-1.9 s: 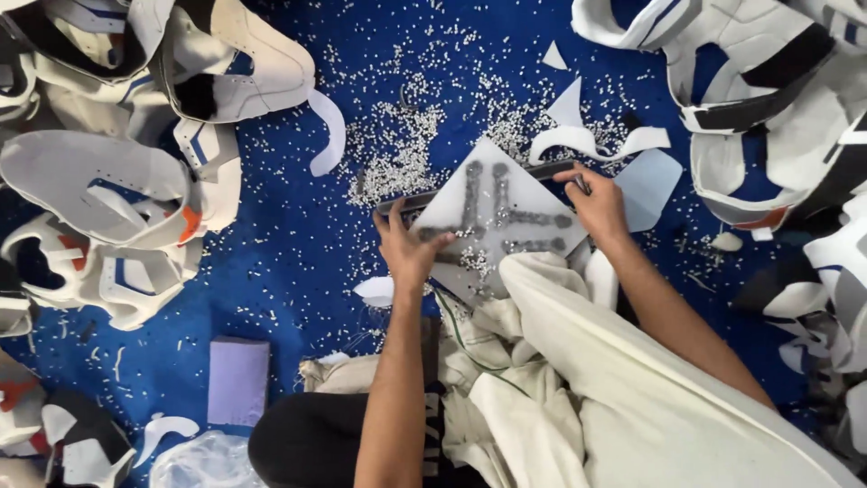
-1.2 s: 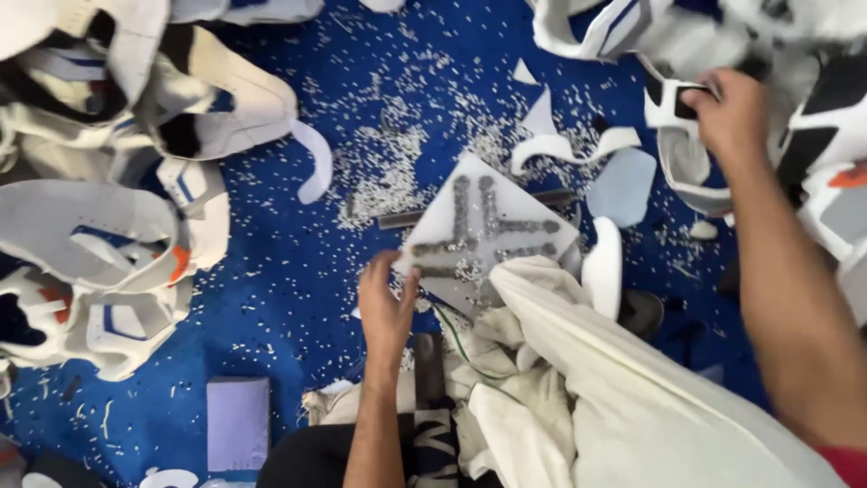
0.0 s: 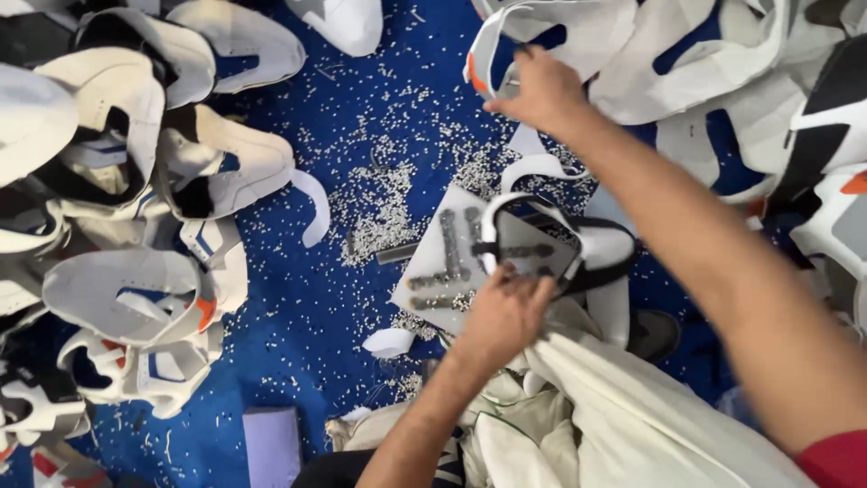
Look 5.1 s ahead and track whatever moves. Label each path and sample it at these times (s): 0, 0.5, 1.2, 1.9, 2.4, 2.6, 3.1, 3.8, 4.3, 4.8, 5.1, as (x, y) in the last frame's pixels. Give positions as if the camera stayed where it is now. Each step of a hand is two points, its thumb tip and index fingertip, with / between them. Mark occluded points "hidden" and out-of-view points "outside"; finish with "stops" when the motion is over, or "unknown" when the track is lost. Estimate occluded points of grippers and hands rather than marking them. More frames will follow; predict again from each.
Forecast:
black and white shoe upper: (555, 244) (585, 155) (456, 87) (301, 130) (176, 345) (111, 475) (451, 290) (452, 235) (446, 249) stops
white and grey shoe upper with blue stripes: (549, 41) (595, 49) (656, 61) (668, 60) (648, 61) (629, 104) stops
flat metal striking bar with wrapped handle: (432, 449) (432, 449) (432, 449) (432, 449) (432, 449) (432, 449) (432, 449) (432, 449) (432, 449) (427, 414) (404, 378)
small metal hole punch: hidden hidden hidden (655, 108) hidden hidden hidden hidden (482, 211) (466, 237) (459, 252)
left hand: (533, 299)/(541, 279) (550, 197)/(574, 185) (444, 138)/(467, 109) (349, 201)/(357, 161) (288, 319)/(291, 325) (239, 388)/(242, 393) (421, 306)/(403, 286) (452, 307)/(460, 283) (474, 332)/(473, 304) (455, 433)/(410, 393) (451, 423)/(397, 368)

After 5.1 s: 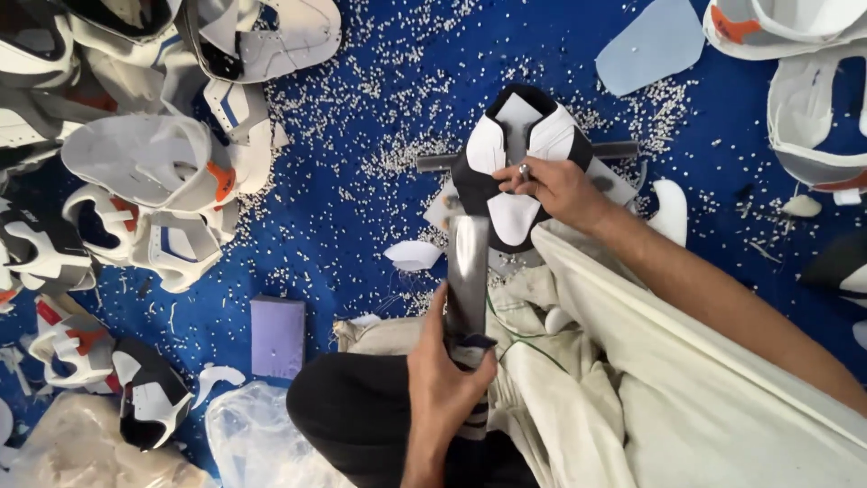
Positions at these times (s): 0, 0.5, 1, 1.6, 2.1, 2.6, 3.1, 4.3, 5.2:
flat metal striking bar with wrapped handle: (469, 298) (485, 265) (412, 421) (474, 332) (493, 294) (467, 351) (439, 414) (458, 244) (412, 369)
small metal hole punch: (523, 172) (537, 164) (527, 153) (538, 151) (530, 146) (540, 127) (550, 95) hidden (492, 141)
left hand: (490, 351)/(441, 285) (507, 306)/(480, 296) (515, 356)/(465, 320) (523, 303)/(489, 278) (517, 284)/(485, 271) (524, 293)/(489, 277) (519, 332)/(464, 293) (485, 291)/(459, 280) (491, 335)/(465, 349)
right hand: (522, 180)/(519, 183) (528, 168)/(524, 174) (520, 166)/(513, 169) (532, 157)/(525, 159) (529, 148)/(519, 145) (535, 130)/(528, 133) (542, 101)/(539, 109) (485, 192)/(469, 184) (487, 146)/(480, 148)

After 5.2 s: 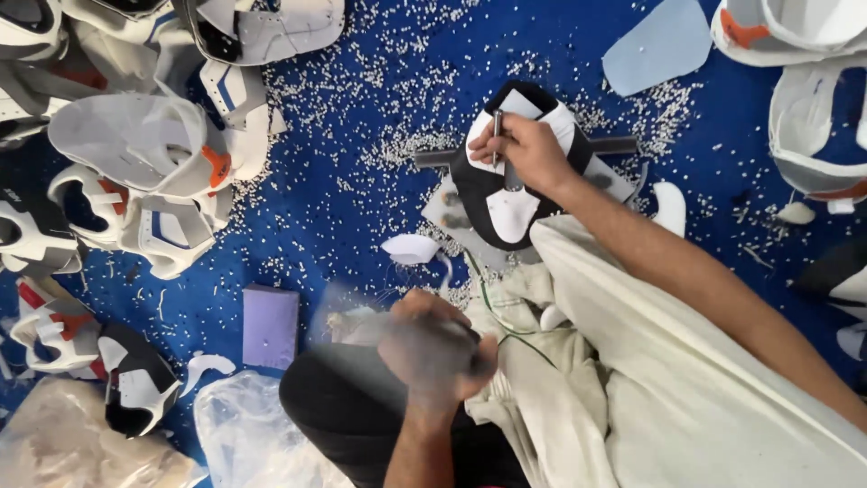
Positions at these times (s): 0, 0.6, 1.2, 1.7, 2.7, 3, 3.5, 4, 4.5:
white and grey shoe upper with blue stripes: (793, 24) (793, 24) (793, 24) (793, 24) outside outside (546, 14) (509, 142) (508, 161)
flat metal striking bar with wrapped handle: (413, 352) (457, 288) (471, 217) (451, 244) (465, 339) (465, 339) (465, 339) (465, 339) (461, 321)
small metal hole punch: (497, 136) (497, 150) (493, 145) (488, 141) (791, 13) (730, 14) (572, 17) (552, 86) (537, 136)
left hand: (489, 325)/(463, 337) (492, 285)/(460, 271) (492, 275)/(464, 256) (485, 271)/(460, 254) (381, 153)/(364, 125) (450, 180)/(430, 141) (488, 76)/(498, 25) (494, 228)/(517, 198) (481, 326)/(457, 280)
right hand: (492, 140)/(484, 142) (500, 149)/(487, 151) (496, 147)/(479, 143) (488, 134)/(477, 125) (764, 15)/outside (671, 116)/(656, 97) (545, 53)/(536, 6) (557, 209)/(530, 175) (529, 148)/(523, 146)

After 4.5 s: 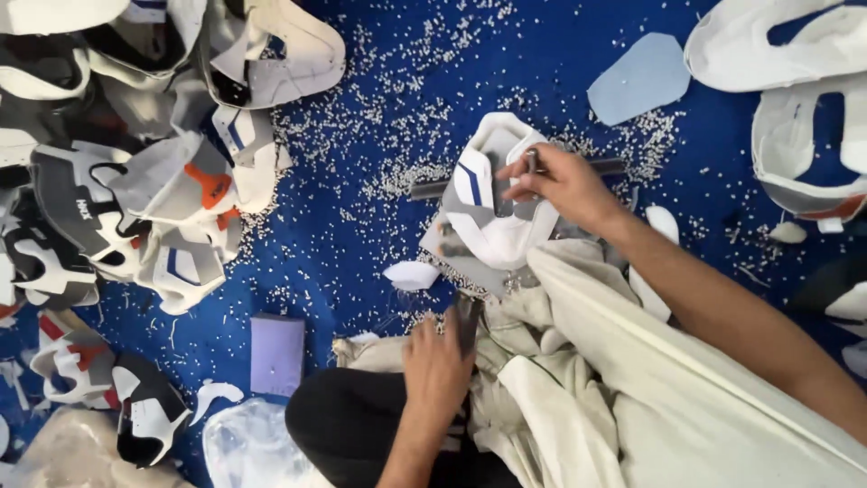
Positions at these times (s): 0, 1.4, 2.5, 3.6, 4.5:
flat metal striking bar with wrapped handle: (461, 346) (371, 391) (467, 304) (406, 411) (388, 449)
small metal hole punch: (531, 165) (518, 162) (518, 169) (515, 140) (481, 195)
left hand: (481, 350)/(457, 305) (483, 364)/(440, 337) (500, 300)/(468, 281) (493, 331)/(449, 297) (479, 380)/(438, 355)
right hand: (524, 177)/(518, 175) (514, 177)/(508, 182) (517, 173)/(507, 172) (513, 140)/(507, 144) (487, 201)/(470, 202)

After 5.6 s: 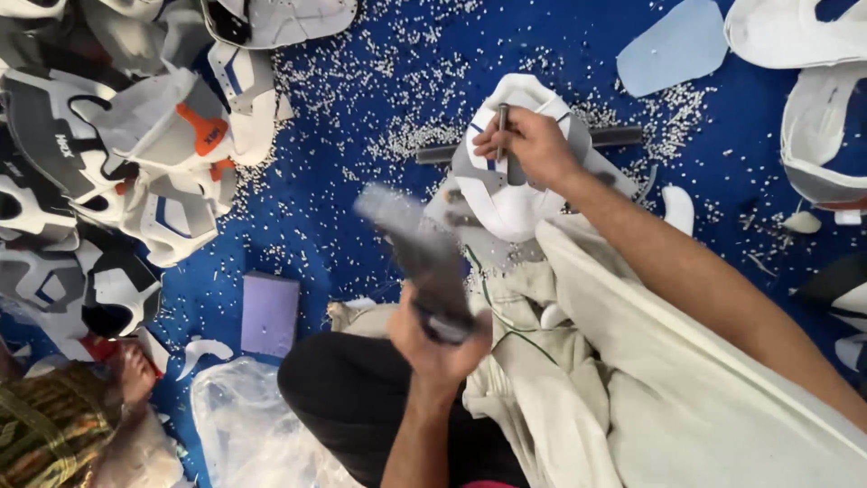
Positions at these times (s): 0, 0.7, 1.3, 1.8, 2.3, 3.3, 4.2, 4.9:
white and grey shoe upper with blue stripes: (829, 138) (829, 138) (829, 138) (829, 138) (829, 138) (493, 174) (521, 137) (520, 157)
flat metal striking bar with wrapped handle: (423, 268) (466, 240) (464, 222) (448, 277) (481, 306) (481, 306) (481, 306) (452, 287)
small metal hole punch: (503, 129) (493, 168) (497, 138) (484, 129) (665, 106) (590, 195) hidden (534, 147)
left hand: (487, 303)/(445, 291) (487, 272)/(461, 263) (488, 264)/(461, 250) (477, 274)/(452, 261) (452, 273)/(429, 257) (437, 194)/(432, 178) (507, 235)/(527, 206) (452, 348)/(419, 292)
right hand: (497, 136)/(491, 137) (494, 165)/(482, 153) (502, 139)/(486, 128) (487, 133)/(480, 123) (667, 92)/(647, 90) (558, 220)/(563, 185) (571, 190)/(544, 169) (529, 160)/(522, 160)

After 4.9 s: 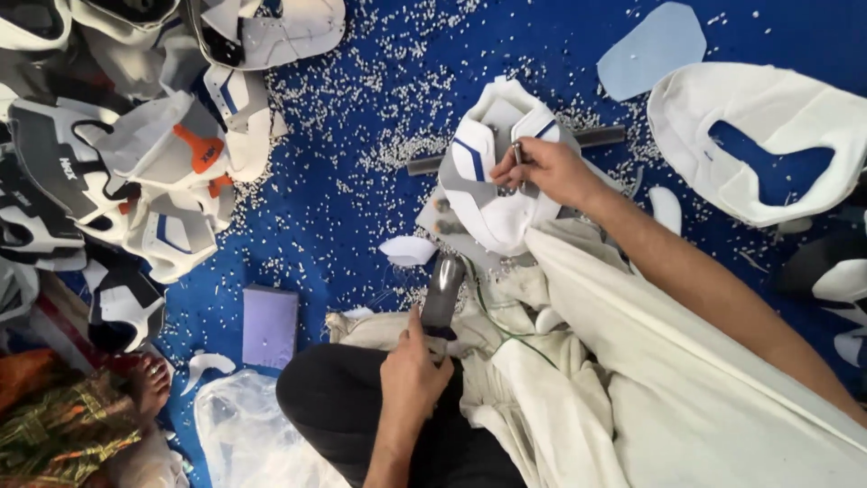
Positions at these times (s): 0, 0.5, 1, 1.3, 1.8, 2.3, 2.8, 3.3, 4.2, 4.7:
flat metal striking bar with wrapped handle: (440, 309) (397, 411) (417, 267) (415, 377) (446, 338) (464, 303) (395, 396) (473, 227) (391, 287) (446, 253)
small metal hole punch: (518, 159) (512, 189) (520, 146) (514, 169) (518, 156) (518, 145) (521, 119) (534, 105) (472, 160) hidden
left hand: (451, 364)/(414, 310) (481, 344)/(438, 314) (481, 324)/(446, 312) (496, 320)/(459, 304) (504, 291)/(474, 279) (492, 280)/(470, 274) (493, 325)/(448, 302) (501, 287)/(470, 282) (457, 318)/(430, 315) (470, 298)/(455, 297)
right hand: (513, 172)/(507, 172) (508, 197)/(490, 183) (515, 146)/(512, 156) (513, 175)/(500, 169) (517, 159)/(507, 158) (517, 148)/(507, 144) (516, 120)/(510, 126) (533, 93)/(525, 104) (471, 174)/(467, 177) (474, 199)/(456, 192)

